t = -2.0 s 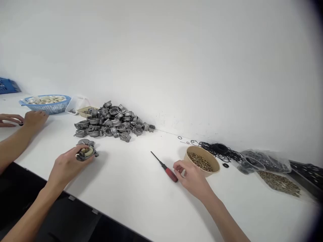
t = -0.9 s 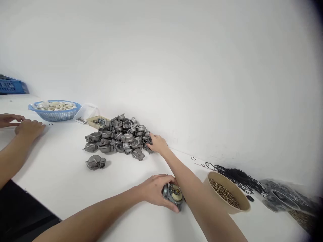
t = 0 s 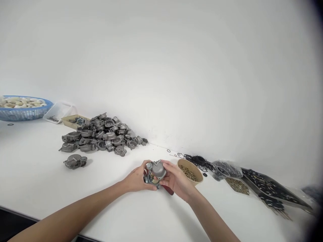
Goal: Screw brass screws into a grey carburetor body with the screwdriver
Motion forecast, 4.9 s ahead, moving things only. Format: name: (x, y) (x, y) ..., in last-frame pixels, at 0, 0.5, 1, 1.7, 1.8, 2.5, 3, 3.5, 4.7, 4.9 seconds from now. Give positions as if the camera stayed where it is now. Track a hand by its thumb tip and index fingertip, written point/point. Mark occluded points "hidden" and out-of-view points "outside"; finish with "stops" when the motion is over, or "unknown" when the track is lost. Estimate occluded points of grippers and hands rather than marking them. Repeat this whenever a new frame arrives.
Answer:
grey carburetor body: (151, 175) (150, 174) (152, 176) (152, 176) (152, 178) (155, 181) stops
grey carburetor bowl cover: (158, 169) (158, 173) (159, 175) (156, 174) (155, 175) (158, 178) stops
brass screw: hidden hidden hidden hidden hidden hidden hidden hidden (153, 171) (136, 195)
left hand: (156, 190)/(153, 163) (158, 188)/(156, 170) (156, 187)/(155, 173) (156, 190)/(155, 167) (156, 190)/(155, 165) (155, 187)/(157, 167) (153, 173)/(156, 162) (150, 167)/(154, 159) (153, 171)/(154, 171) (148, 171)/(148, 168)
right hand: (163, 163)/(160, 163) (161, 166)/(159, 169) (157, 179)/(157, 171) (154, 177)/(156, 167) (154, 180)/(156, 169) (183, 163)/(184, 162) (182, 168)/(184, 166) (183, 165)/(185, 164) (169, 171)/(166, 169) (171, 172)/(170, 170)

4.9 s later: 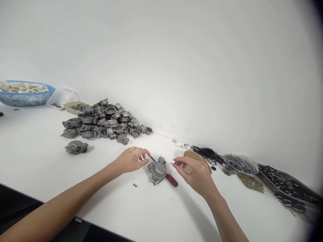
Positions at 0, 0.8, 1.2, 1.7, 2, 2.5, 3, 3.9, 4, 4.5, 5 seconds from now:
red-handled screwdriver: (168, 177) (168, 177) (168, 177) (168, 177) (168, 177) (168, 177) (169, 176) (209, 135) (207, 140) (191, 148) (185, 151)
brass screw: (172, 163) (172, 172) (172, 171) (173, 169) (172, 169) (172, 171) (172, 171) (172, 171) (172, 171) (172, 171) (171, 174)
brass screw: (135, 185) (121, 197) (133, 191) (157, 157) (155, 166) (154, 165) (154, 166) hidden hidden hidden hidden
left hand: (149, 162)/(150, 159) (119, 197)/(120, 200) (133, 190)/(134, 194) (159, 156)/(158, 156) (155, 165)/(155, 165) (154, 165)/(155, 164) (153, 166)/(154, 167) (161, 186)/(165, 163) (160, 185)/(166, 167) stops
right hand: (175, 164)/(174, 162) (175, 170)/(172, 171) (172, 171)/(169, 170) (172, 171)/(168, 169) (172, 171)/(168, 169) (171, 173)/(169, 170) (171, 181)/(173, 176) (215, 134)/(220, 121) (213, 138)/(218, 124) (194, 148)/(193, 135) (188, 150)/(185, 138)

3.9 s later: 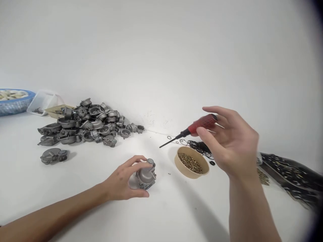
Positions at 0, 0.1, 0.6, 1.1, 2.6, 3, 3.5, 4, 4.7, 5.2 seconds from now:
red-handled screwdriver: (192, 129) (188, 136) (170, 148) (163, 152) (160, 157) stops
brass screw: (153, 175) (153, 175) (153, 175) (151, 181) stops
left hand: (145, 193)/(150, 165) (145, 191)/(152, 170) stops
right hand: (198, 128)/(203, 110) (196, 133)/(200, 115) (175, 147)/(170, 132) (168, 150)/(162, 136) (163, 159)/(156, 139) (165, 160)/(159, 138) (162, 163)/(155, 145) (163, 161)/(161, 143) (160, 163)/(157, 144) (161, 163)/(157, 144)

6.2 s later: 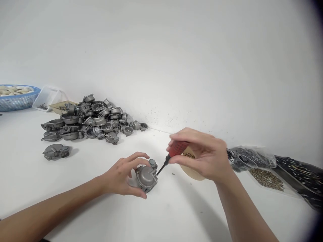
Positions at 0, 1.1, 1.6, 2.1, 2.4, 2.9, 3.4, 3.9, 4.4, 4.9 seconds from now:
red-handled screwdriver: (172, 154) (158, 162) (154, 160) (152, 159) (152, 162) (152, 164) (152, 164) (153, 165) (155, 162) (153, 164)
right hand: (170, 160)/(172, 138) (155, 170)/(156, 144) (153, 163)/(154, 142) (156, 162)/(149, 137) (157, 164)/(146, 142) (153, 170)/(150, 147) (152, 171)/(151, 149) (156, 167)/(146, 146) (152, 171)/(151, 147) (157, 167)/(146, 146)

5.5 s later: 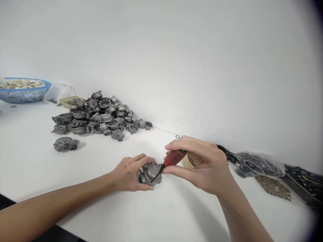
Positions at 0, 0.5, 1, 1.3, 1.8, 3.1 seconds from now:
grey carburetor body: (149, 175) (148, 175) (148, 175) (148, 174) (148, 176) (200, 174)
grey carburetor bowl cover: (153, 172) (152, 172) (150, 171) (151, 171) (152, 173) (209, 174)
red-handled screwdriver: (168, 161) (176, 162) (170, 159) (168, 160) (218, 147) hidden
brass screw: (151, 183) (144, 186) (137, 187) (137, 187) hidden hidden
right hand: (165, 169)/(167, 150) (172, 161)/(176, 148) (164, 159)/(165, 144) (166, 162)/(166, 146) (216, 149)/(229, 145) (197, 180)/(211, 161)

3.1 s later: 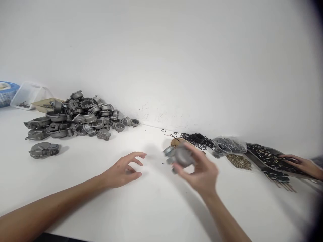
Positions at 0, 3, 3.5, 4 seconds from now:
grey carburetor body: (178, 157) hidden hidden (221, 161)
grey carburetor bowl cover: (184, 156) hidden hidden (223, 159)

